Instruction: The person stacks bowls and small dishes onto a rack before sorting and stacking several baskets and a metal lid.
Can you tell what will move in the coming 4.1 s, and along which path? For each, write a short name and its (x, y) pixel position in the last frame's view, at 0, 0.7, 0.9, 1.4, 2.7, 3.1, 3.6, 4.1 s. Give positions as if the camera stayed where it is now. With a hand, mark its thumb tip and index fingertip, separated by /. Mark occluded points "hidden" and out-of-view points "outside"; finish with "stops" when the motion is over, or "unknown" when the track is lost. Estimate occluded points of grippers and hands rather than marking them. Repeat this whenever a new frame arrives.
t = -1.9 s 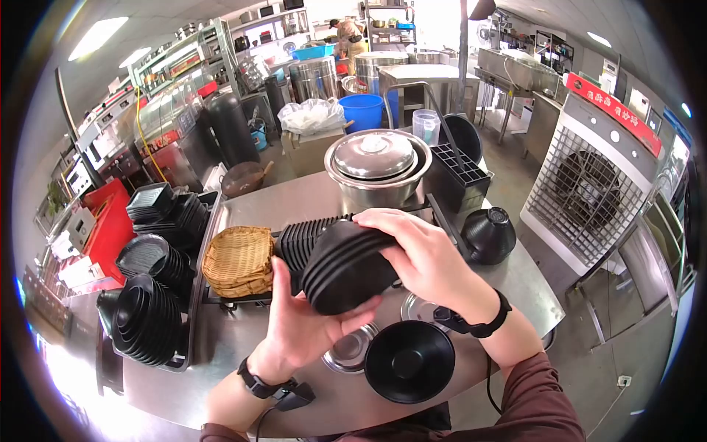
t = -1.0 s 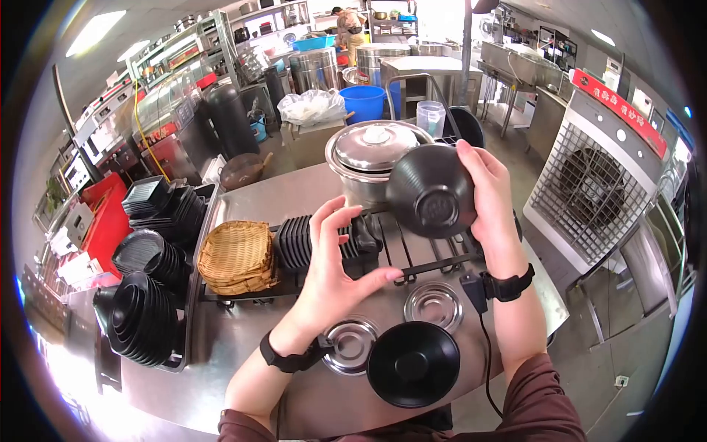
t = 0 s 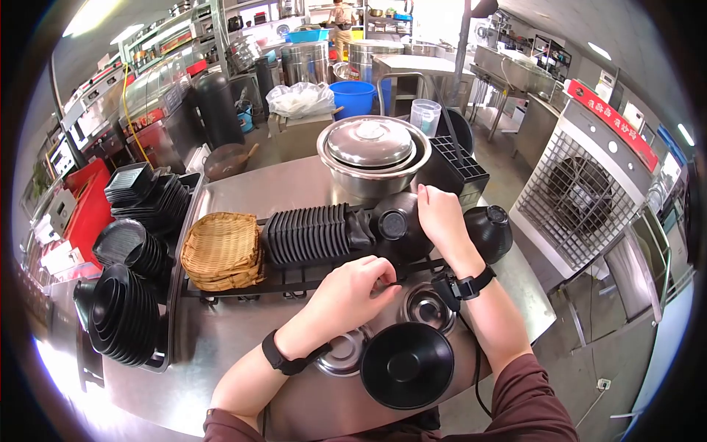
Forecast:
left hand: (395, 289)/(388, 280) (391, 290)/(387, 279) (390, 292)/(384, 280) (391, 290)/(387, 280) (389, 291)/(386, 282) (388, 290)/(384, 278) (392, 288)/(383, 264) (410, 256)/(415, 255)
right hand: (422, 186)/(424, 202) (408, 192)/(416, 202) (398, 198)/(409, 195) (406, 189)/(405, 194) (386, 227)/(400, 194) (387, 247)/(399, 197) (392, 252)/(394, 202) (403, 232)/(405, 193)

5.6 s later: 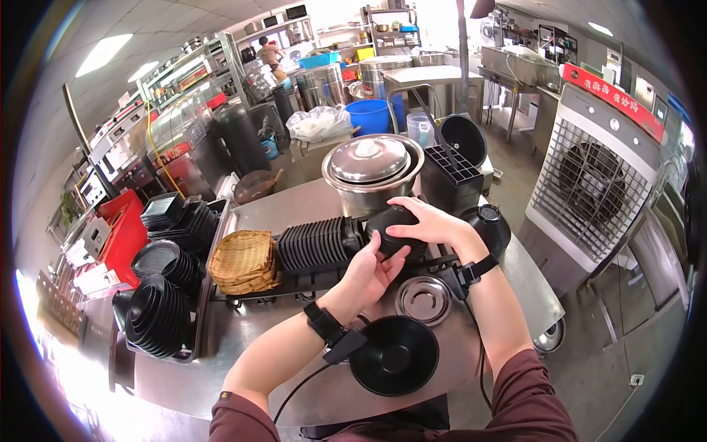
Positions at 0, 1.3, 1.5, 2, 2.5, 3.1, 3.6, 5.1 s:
left hand: (375, 232)/(393, 240) (375, 241)/(378, 248) (376, 240)/(377, 247) (380, 240)/(388, 242) (393, 246)/(412, 248) (334, 218)/(348, 217) (326, 214)/(339, 213) (369, 280)/(384, 268)
right hand: (389, 235)/(389, 203) (400, 194)/(390, 192) (399, 195)/(398, 192) (388, 259)/(383, 207) (410, 252)/(394, 206) (399, 231)/(373, 210) (399, 259)/(372, 224) (428, 234)/(441, 225)

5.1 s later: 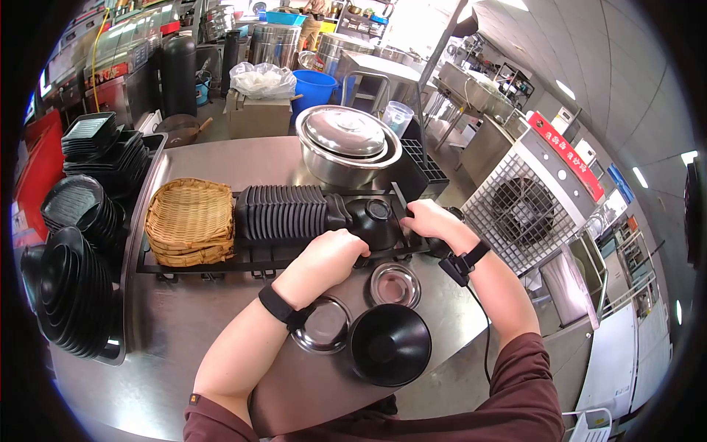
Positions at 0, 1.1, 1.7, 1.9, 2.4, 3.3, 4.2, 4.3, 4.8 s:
stack of black bowls: (451, 219) (442, 233) (447, 235) (447, 235) (449, 236) (467, 221) (381, 213) stops
right hand: (400, 223)/(411, 217) (458, 215)/(450, 221) (461, 216)/(451, 218) (465, 214)/(451, 219) (469, 220)/(461, 220) (477, 210)/(465, 206) (395, 176)/(393, 185) (389, 176)/(391, 185) (393, 181)/(392, 193)

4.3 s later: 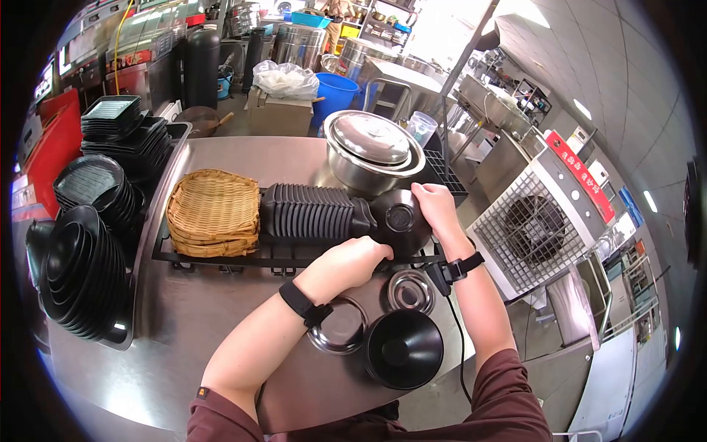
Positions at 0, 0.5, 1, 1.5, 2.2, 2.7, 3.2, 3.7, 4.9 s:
short stack of black bowls: (455, 255) (455, 255) (455, 255) (455, 255) (459, 213) (397, 220) (397, 217) (397, 217) hidden
stack of wide black bowls: (403, 349) (403, 349) (403, 349) (403, 349) (403, 349) (403, 349) (403, 349) (445, 298) (416, 215)
left hand: (369, 265)/(390, 254) (370, 269)/(391, 254) (377, 275)/(378, 250) (378, 272)/(386, 222) (374, 273)/(386, 223) (355, 238)/(348, 225) (364, 244)/(353, 237) (415, 246)/(395, 244) (432, 211)/(410, 156)
right hand: (413, 185)/(414, 194) (415, 190)/(413, 202) (418, 198)/(409, 203) (461, 218)/(465, 207) (464, 214)/(476, 194) (400, 227)/(413, 190) (432, 331)/(431, 320) (459, 302)/(460, 280) (453, 178)/(422, 168)

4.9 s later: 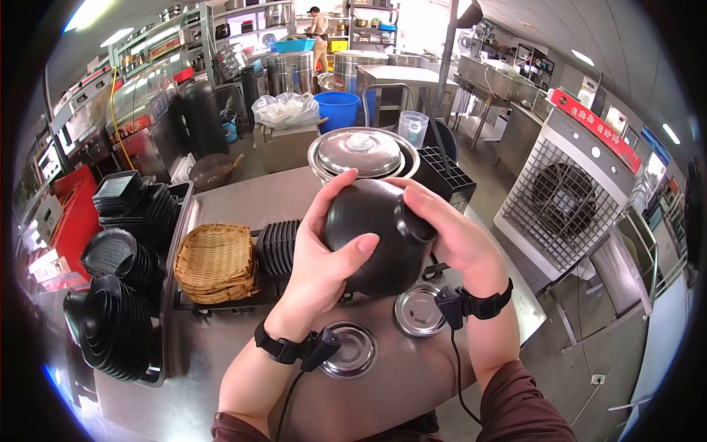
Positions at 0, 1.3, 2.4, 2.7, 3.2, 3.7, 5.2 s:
stack of wide black bowls: (378, 238) (399, 227) stops
small steel dish: (420, 311) (426, 308) (353, 345) (353, 347) (357, 350) (363, 354) (314, 337)
small steel dish: (347, 350) (347, 350) (347, 350) (348, 349) (355, 351) (360, 355) (308, 335)
left hand: (376, 237)/(356, 176) (415, 323)/(424, 305) (339, 327)/(342, 307) (366, 376)/(360, 322) (367, 380)/(364, 325) (369, 384)/(376, 330) (342, 360)/(284, 291)
right hand: (407, 188)/(380, 183) (435, 175)/(444, 172) (450, 175)/(452, 171) (445, 179)/(447, 174) (431, 190)/(435, 185) (426, 196)/(429, 191) (305, 291)/(293, 307)

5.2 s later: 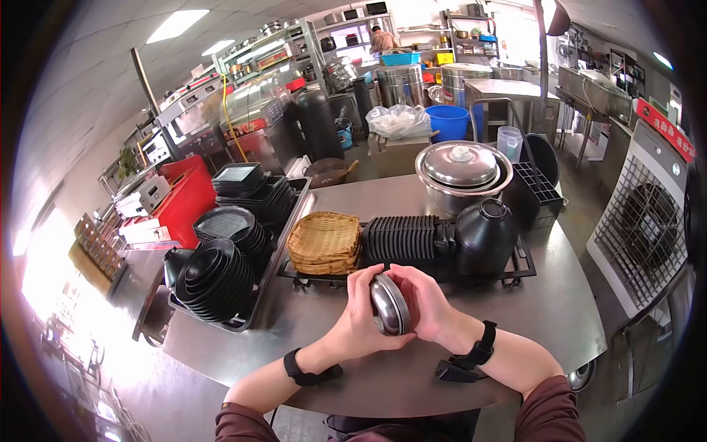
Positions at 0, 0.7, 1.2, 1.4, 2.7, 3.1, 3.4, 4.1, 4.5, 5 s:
small steel dish: (391, 304) (321, 232) (330, 236) (330, 236) (321, 240) stops
small steel dish: (387, 304) (320, 226) (330, 233) (330, 234) (321, 238) stops
left hand: (409, 334)/(376, 263) (328, 243)/(313, 201) (337, 251)/(325, 220) (342, 248)/(331, 221) (293, 250)/(293, 248) (309, 260)/(290, 248) (322, 277)/(300, 240) (317, 275)/(298, 246) stops
right hand: (393, 267)/(381, 277) (368, 318)/(361, 322) (368, 319)/(361, 322) (369, 319)/(361, 322) (376, 312)/(366, 312) stops

